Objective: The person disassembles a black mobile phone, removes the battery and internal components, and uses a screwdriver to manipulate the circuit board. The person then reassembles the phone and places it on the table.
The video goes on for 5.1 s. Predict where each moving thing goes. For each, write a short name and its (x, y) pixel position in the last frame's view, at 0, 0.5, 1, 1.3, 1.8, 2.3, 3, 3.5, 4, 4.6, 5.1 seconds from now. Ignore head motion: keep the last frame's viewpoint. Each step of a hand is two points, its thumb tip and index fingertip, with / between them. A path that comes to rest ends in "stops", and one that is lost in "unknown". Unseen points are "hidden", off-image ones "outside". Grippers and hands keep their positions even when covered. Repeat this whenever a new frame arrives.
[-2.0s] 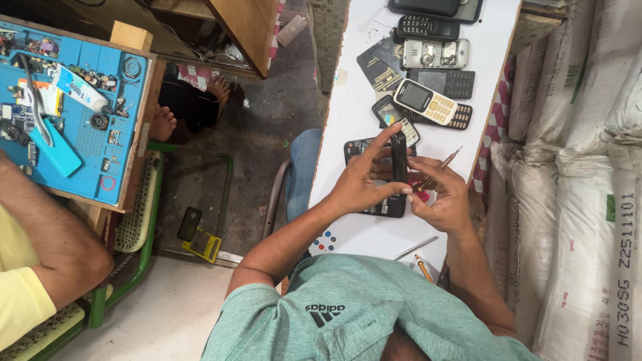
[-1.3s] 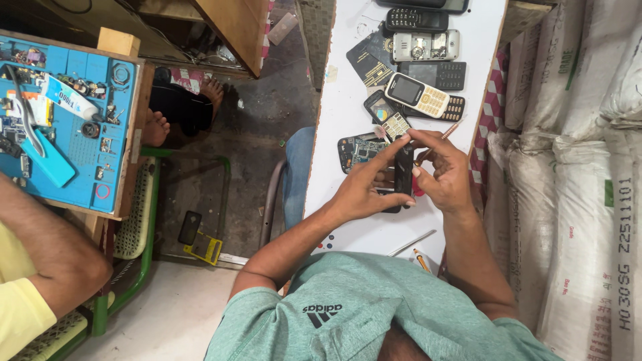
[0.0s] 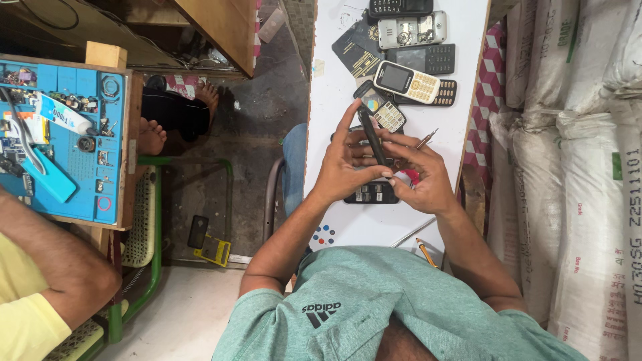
black keypad phone: (373, 137) (379, 142) (376, 144) (379, 150) (385, 156) (392, 168) (370, 141) (374, 136) (388, 141) (397, 140) (422, 128)
thin copper-colored screwdriver: (413, 151) (416, 150) (416, 153) (415, 150) (422, 146) (426, 133) (412, 142) (416, 151) (426, 144) (446, 140) (484, 144)
left hand: (391, 172)/(356, 100) (393, 176)/(362, 103) (391, 179)/(367, 107) (391, 185)/(372, 111) (397, 193)/(385, 121) (407, 204)/(392, 131) (380, 152)/(355, 102) (384, 150)/(361, 98) (396, 170)/(384, 109) (388, 162)/(396, 123) (395, 157)/(358, 102)
right hand: (393, 180)/(386, 144) (396, 179)/(390, 148) (395, 179)/(388, 151) (388, 181)/(386, 150) (393, 179)/(392, 148) (402, 157)/(397, 132) (388, 166)/(382, 142) (393, 170)/(392, 148) (407, 149)/(405, 130) (414, 145)/(420, 139) (437, 148)/(447, 133)

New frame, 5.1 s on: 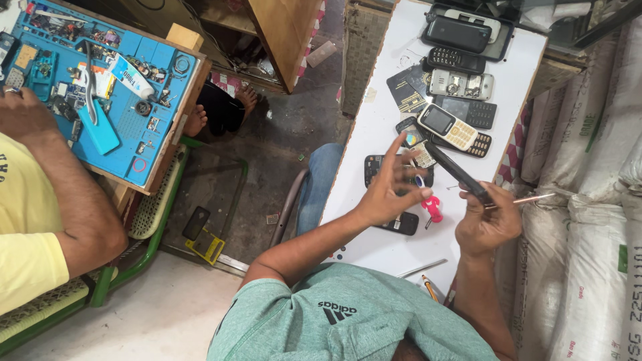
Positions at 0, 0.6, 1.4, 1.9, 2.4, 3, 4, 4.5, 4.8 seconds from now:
black keypad phone: (458, 173) (412, 174) (412, 180) (409, 174) (412, 176) (418, 179) (418, 176) (420, 181) (423, 183)
thin copper-colored screwdriver: (514, 202) (454, 198) (448, 193) (447, 190) (447, 189) (451, 191) (449, 192) (452, 187) (456, 186)
left hand: (427, 193)/(403, 136) (417, 187)/(405, 131) (419, 194)/(415, 139) (418, 191)/(414, 137) (418, 191)/(415, 136) (424, 195)/(421, 137) (424, 193)/(421, 136) (425, 200)/(426, 147) (429, 204)/(428, 148)
right hand: (469, 194)/(480, 183) (427, 206)/(428, 189) (423, 213)/(422, 187) (422, 205)/(422, 180) (423, 207)/(422, 180) (426, 211)/(426, 184) (427, 207)/(428, 179) (427, 209)/(431, 176) (430, 210)/(435, 175)

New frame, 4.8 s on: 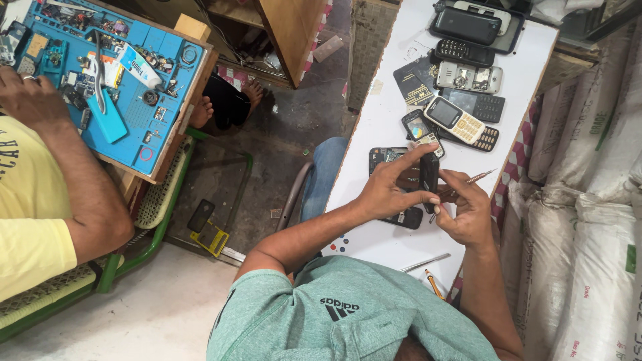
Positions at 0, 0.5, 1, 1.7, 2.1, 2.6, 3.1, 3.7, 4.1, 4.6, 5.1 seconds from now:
black keypad phone: (429, 180) (443, 184) (443, 184) (439, 194) (438, 197) (440, 200) (436, 193) (420, 169) (422, 172) (422, 172) (420, 165)
thin copper-colored screwdriver: (462, 183) (477, 184) (474, 183) (472, 175) (470, 173) (474, 173) (478, 179) (460, 197) (457, 198) (457, 197) (449, 196)
left hand: (435, 201)/(435, 144) (446, 210)/(449, 148) (445, 209)/(446, 147) (445, 218)/(449, 154) (443, 219)/(448, 156) (445, 221)/(453, 162) (441, 208)/(445, 151) (427, 180)/(416, 130) (431, 183)/(420, 132) (431, 185)/(421, 132) (428, 177)/(413, 124)
right hand: (435, 207)/(441, 172) (450, 202)/(460, 166) (451, 202)/(452, 179) (452, 187)/(455, 166) (451, 188)/(452, 157) (455, 183)/(451, 164) (460, 183)/(458, 164) (426, 202)/(436, 183) (436, 207)/(438, 184) (436, 206)/(437, 182) (437, 200)/(432, 176)

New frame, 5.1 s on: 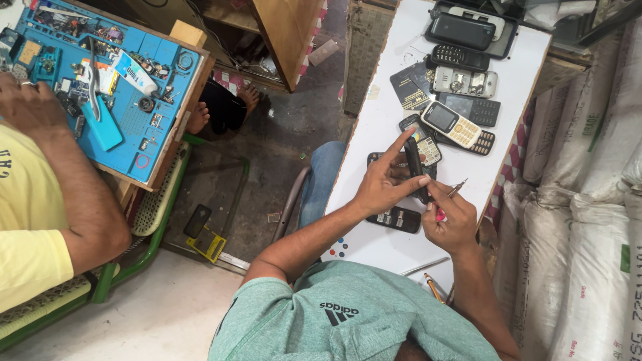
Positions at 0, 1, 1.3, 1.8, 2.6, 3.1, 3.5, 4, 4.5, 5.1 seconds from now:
black keypad phone: (416, 169) (437, 177) (434, 184) (432, 180) (428, 184) (439, 186) (445, 186) (439, 198) (436, 195) (438, 188)
thin copper-colored screwdriver: (445, 200) (486, 191) (486, 190) (472, 191) (472, 188) (475, 180) (486, 186) (488, 187) (488, 187) (492, 184)
left hand: (424, 181)/(410, 128) (409, 167)/(414, 155) (415, 179)/(424, 169) (410, 170)/(418, 163) (420, 195)/(419, 174) (424, 205)/(434, 170) (428, 200)/(434, 178) (423, 203)/(424, 194) (419, 194)/(422, 186) (414, 190)/(423, 181)
right hand: (433, 204)/(428, 180) (456, 189)/(458, 180) (456, 190)/(458, 182) (445, 192)/(449, 184) (441, 192)/(448, 189) (443, 195)/(446, 187) (464, 201)/(459, 187) (457, 198)/(459, 189) (457, 199)/(458, 187) (464, 189)/(464, 183)

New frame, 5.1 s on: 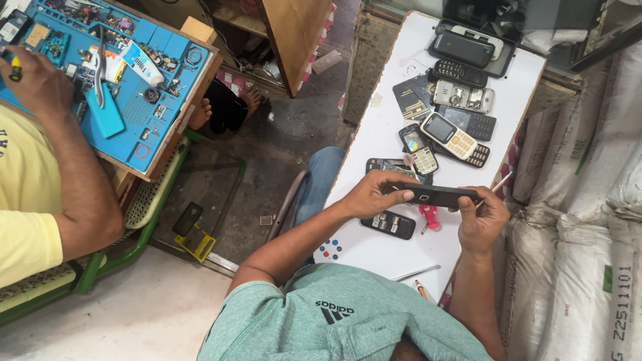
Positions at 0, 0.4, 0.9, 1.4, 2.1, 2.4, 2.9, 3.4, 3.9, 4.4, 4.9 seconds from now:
black keypad phone: (436, 196) (435, 195) (443, 187) (435, 180) (423, 209) (421, 206) (414, 179) (414, 179) (414, 180) (422, 176) (425, 181)
thin copper-colored screwdriver: (488, 195) (483, 193) (488, 191) (475, 188) (464, 186) (473, 189) (448, 199) (446, 197) (443, 195) (447, 187) (449, 185)
left hand: (413, 196)/(421, 188) (408, 190)/(416, 186) (410, 184)/(416, 171) (403, 170)/(408, 170) (418, 204)/(425, 205) (420, 204)/(427, 186) (417, 184)/(415, 142) (420, 187)/(415, 143) (420, 190)/(417, 143) (428, 190)/(424, 142) (431, 192)/(427, 144)
right hand: (461, 198)/(461, 192) (457, 201)/(453, 196) (470, 194)/(463, 190) (452, 194)/(452, 185) (443, 206)/(436, 192) (441, 192)/(452, 175) (409, 214)/(422, 190) (421, 214)/(423, 184) (419, 213)/(423, 179) (424, 209)/(433, 168) (429, 204)/(434, 169)

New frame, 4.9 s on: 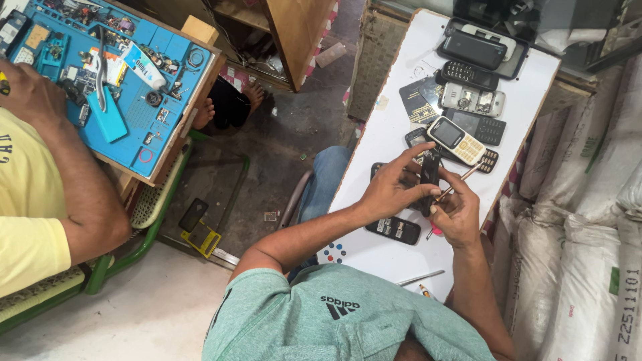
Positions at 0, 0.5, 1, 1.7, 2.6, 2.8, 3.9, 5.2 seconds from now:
black keypad phone: (429, 182) (429, 188) (430, 204) (433, 211) (428, 211) (427, 211) (425, 210) (438, 187)
thin copper-colored screwdriver: (453, 186) (455, 185) (457, 180) (464, 184) (461, 184) (459, 185) (465, 181) (477, 185)
left hand: (436, 193)/(431, 145) (436, 201)/(435, 151) (437, 216)/(441, 168) (439, 224)/(444, 179) (431, 219)/(438, 179) (430, 219)/(438, 179) (433, 217)/(448, 178) (421, 212)/(431, 164)
right hand: (432, 205)/(438, 169) (434, 202)/(437, 173) (443, 201)/(441, 170) (449, 195)/(443, 174) (446, 200)/(437, 171) (446, 200)/(436, 170) (451, 193)/(440, 176) (464, 186)/(462, 173)

